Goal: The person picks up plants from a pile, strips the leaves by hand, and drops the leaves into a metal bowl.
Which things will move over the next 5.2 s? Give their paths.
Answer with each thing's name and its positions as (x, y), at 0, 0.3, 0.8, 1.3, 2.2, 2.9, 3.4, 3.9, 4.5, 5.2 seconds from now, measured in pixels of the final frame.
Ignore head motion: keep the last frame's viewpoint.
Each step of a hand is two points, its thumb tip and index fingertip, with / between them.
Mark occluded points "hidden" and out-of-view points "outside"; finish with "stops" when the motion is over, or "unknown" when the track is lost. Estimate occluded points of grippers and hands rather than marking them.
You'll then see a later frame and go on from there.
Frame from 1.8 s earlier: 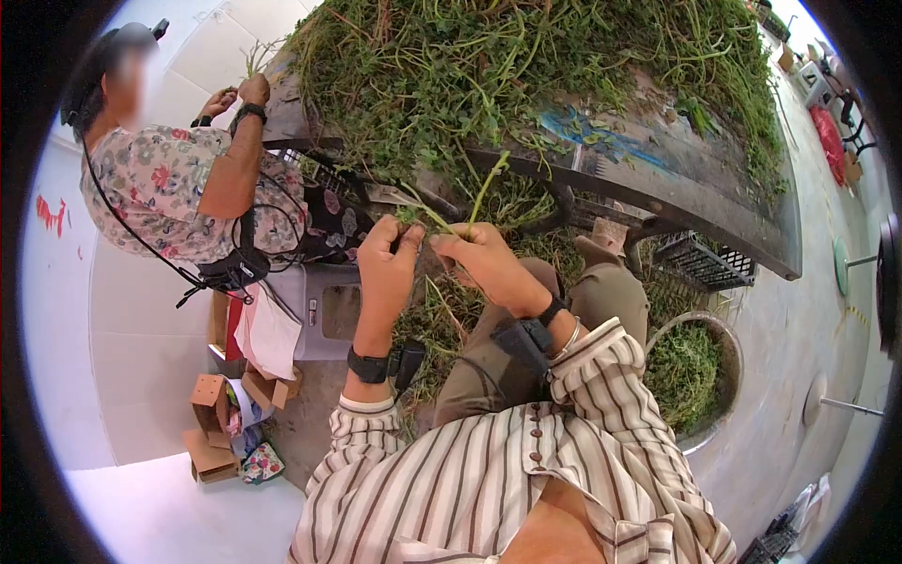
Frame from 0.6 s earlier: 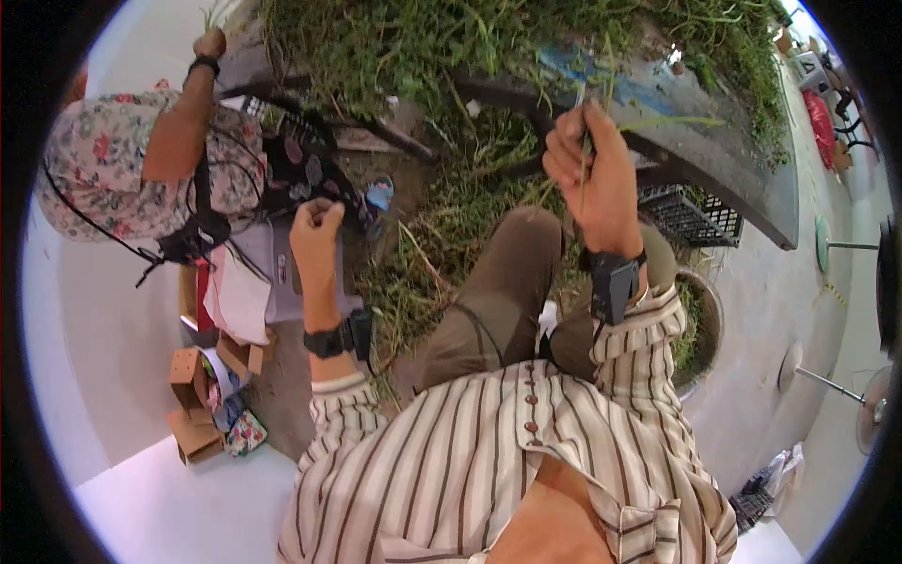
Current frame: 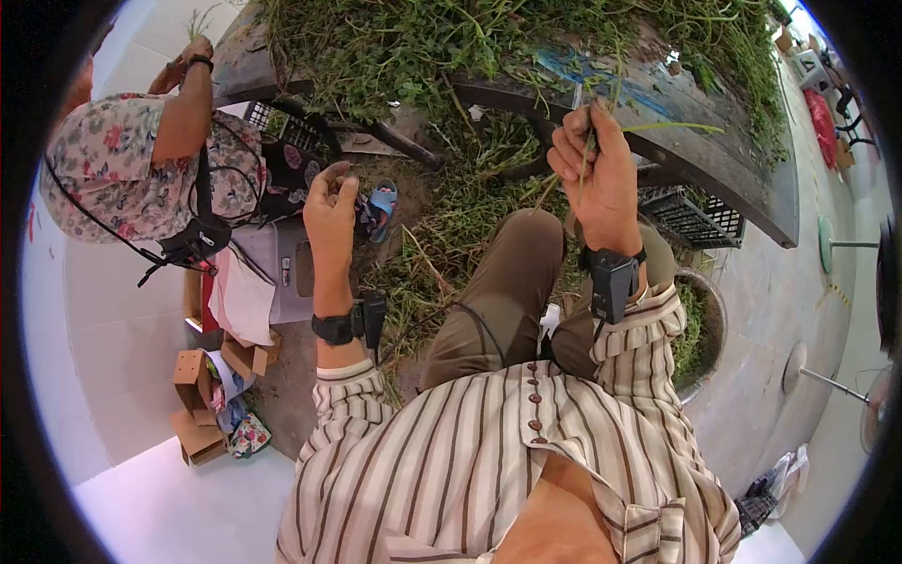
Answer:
bunch of thin green stems: (592, 133) (585, 130) (586, 127) (584, 124) (584, 129) (576, 116) (575, 113) (588, 113) (592, 118) (604, 116)
left hand: (352, 177)/(346, 165) (348, 184)/(343, 170) (345, 115)/(344, 100) (367, 7)/outside outside outside outside outside unknown
right hand: (602, 106)/(580, 125) (593, 106)/(572, 126) (577, 114)/(562, 133) (575, 112)/(557, 135) (567, 118)/(553, 139) (561, 106)/(552, 134) (561, 106)/(548, 128) (572, 105)/(558, 129) (576, 107)/(560, 133) (591, 102)/(564, 109)

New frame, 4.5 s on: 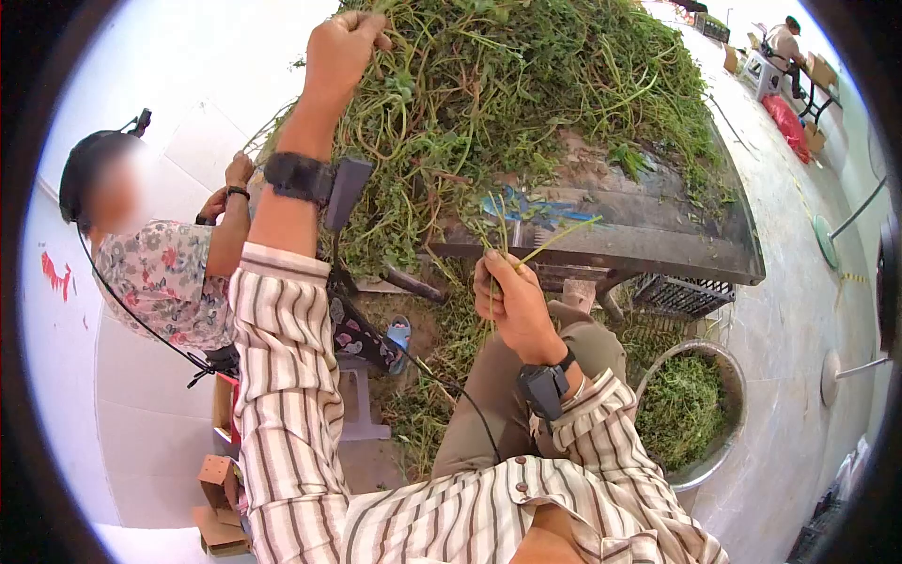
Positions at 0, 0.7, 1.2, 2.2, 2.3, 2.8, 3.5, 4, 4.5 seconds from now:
bunch of thin green stems: (507, 257) (516, 253) (517, 254) (491, 265) (490, 268) (483, 273) (469, 284) (467, 290) (463, 281)
leafy green plant: (389, 31) (384, 44) (503, 223) (482, 257) (481, 260) (476, 266) (464, 276) (460, 282) (461, 273)
left hand: (385, 23)/(384, 27) (390, 64)/(393, 63) (462, 262)/(462, 241) (415, 269)/(419, 255) (412, 270)/(417, 261) (411, 275)/(417, 272) (422, 293)/(431, 291) (310, 273)/(321, 273) (396, 289)/(395, 292)
right hand: (493, 252)/(485, 275) (503, 244)/(484, 257) (499, 244)/(489, 257) (459, 281)/(457, 286) (456, 284)/(456, 288) (451, 290)/(453, 294) (444, 306)/(436, 297) (441, 316)/(446, 317) (443, 306)/(443, 305)

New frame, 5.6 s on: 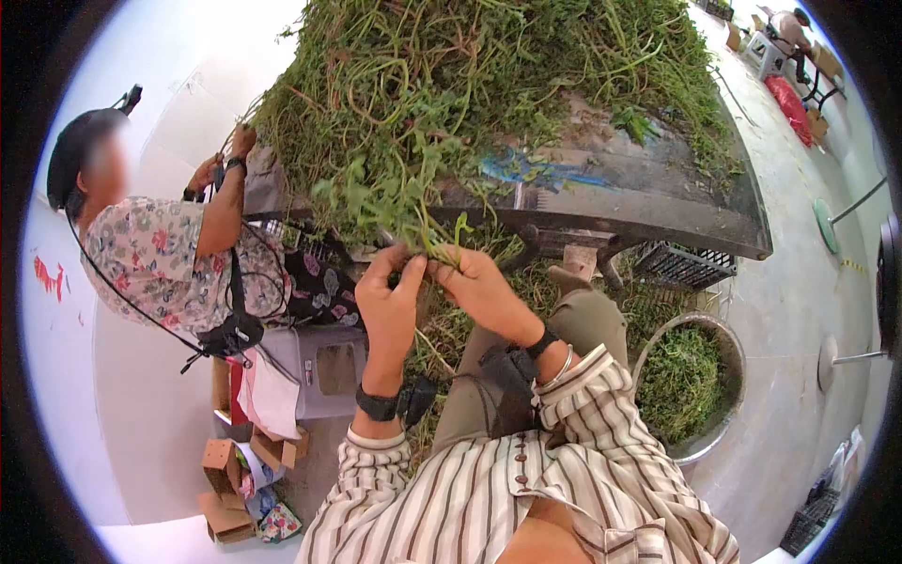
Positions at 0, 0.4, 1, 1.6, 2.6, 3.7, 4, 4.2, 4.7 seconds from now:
bunch of thin green stems: (434, 251) (440, 248) (425, 261) (414, 266) (407, 275) (454, 246) (452, 248) (449, 249) (453, 256)
leafy green plant: (411, 233) (414, 231) (396, 246) (381, 251) (372, 263) hidden hidden hidden hidden
handful of green leaves: hidden hidden hidden hidden hidden (249, 301) (336, 295) (394, 291) (329, 294)
left hand: (418, 260)/(414, 255) (409, 257)/(406, 263) (350, 253)/(351, 259) (312, 267)/(313, 271) (323, 260)/(334, 260) (246, 286)/(258, 290) (359, 282)/(365, 293) (428, 289)/(427, 295) (350, 285)/(362, 295)
right hand: (432, 266)/(417, 260) (438, 263)/(431, 260) (418, 275)/(409, 271) (411, 281)/(408, 288) (417, 285)/(416, 287) (443, 255)/(434, 264) (441, 248)/(440, 263) (440, 253)/(435, 264) (439, 264)/(432, 265)

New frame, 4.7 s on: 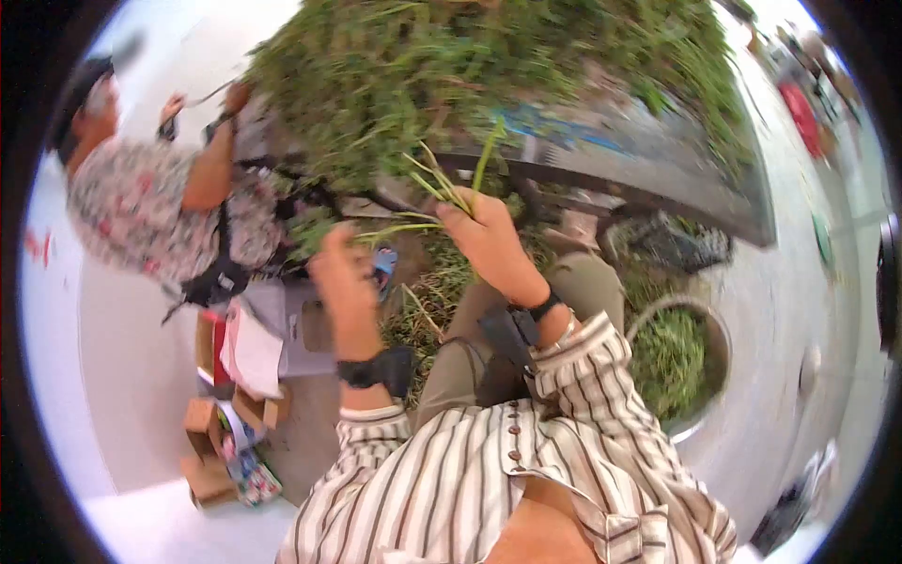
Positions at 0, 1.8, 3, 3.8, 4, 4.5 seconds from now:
handful of green leaves: (318, 237) (702, 247) hidden hidden hidden hidden
long curved plant stem: hidden hidden (360, 56) outside outside (475, 52)
left hand: (342, 227)/(354, 239) (694, 297)/(700, 260) (348, 74)/(353, 54) outside outside/(380, 4) (448, 84)/(443, 70)
right hand: (441, 207)/(432, 209) (783, 376)/(786, 367) (427, 166)/(415, 173) (425, 163)/(417, 173) (428, 155)/(421, 164) (477, 98)/(470, 85)

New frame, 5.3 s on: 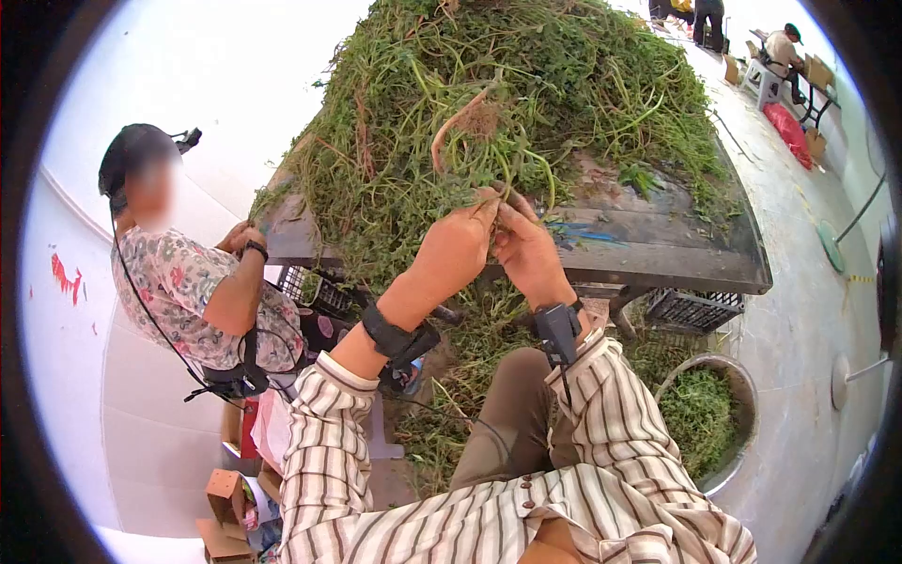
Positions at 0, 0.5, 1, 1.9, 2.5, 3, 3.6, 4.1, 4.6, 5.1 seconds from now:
long curved plant stem: (507, 183) (525, 182) (554, 177) (563, 173) (529, 203) (515, 210) (473, 222) (472, 228) (460, 214) (466, 210)
plant with brown roots: (465, 124) (461, 129) (448, 136) (397, 174) hidden hidden hidden hidden hidden hidden
left hand: (484, 230)/(495, 201) (454, 151)/(438, 134) (424, 133)/(427, 136) (382, 219)/(368, 196) (448, 277)/(454, 283) (437, 250)/(430, 235) (378, 214)/(381, 204) (433, 259)/(424, 238) (385, 221)/(383, 213) (292, 204)/(300, 206)
right hand: (505, 204)/(494, 188) (520, 201)/(505, 200) (572, 191)/(565, 211) (605, 203)/(596, 227) (574, 220)/(568, 249) (560, 221)/(559, 252) (526, 222)/(532, 254) (516, 217)/(523, 253) (502, 209)/(516, 244) (495, 204)/(509, 231)

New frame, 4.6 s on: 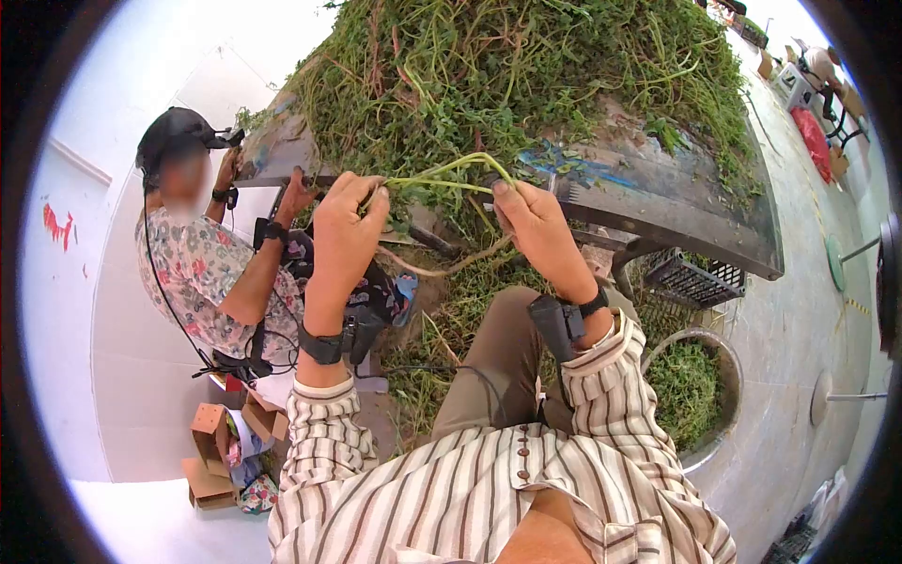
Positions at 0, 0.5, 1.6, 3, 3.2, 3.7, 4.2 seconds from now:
long curved plant stem: (458, 186) (464, 182) (439, 200) (486, 173) (487, 197) (484, 203) (485, 206)
handful of green leaves: hidden (291, 207) (368, 191) (330, 249) (354, 240) hidden hidden
left hand: (381, 192)/(379, 182) (289, 168)/(297, 170) (391, 184)/(393, 185) (330, 209)/(340, 205) (356, 190)/(366, 178) (635, 338)/(665, 303) (425, 270)/(429, 244)
right hand: (501, 184)/(513, 219) (494, 179)/(508, 204) (452, 200)/(466, 218) (511, 180)/(511, 192) (508, 201)/(501, 218) (512, 214)/(503, 234) (533, 220)/(524, 247)

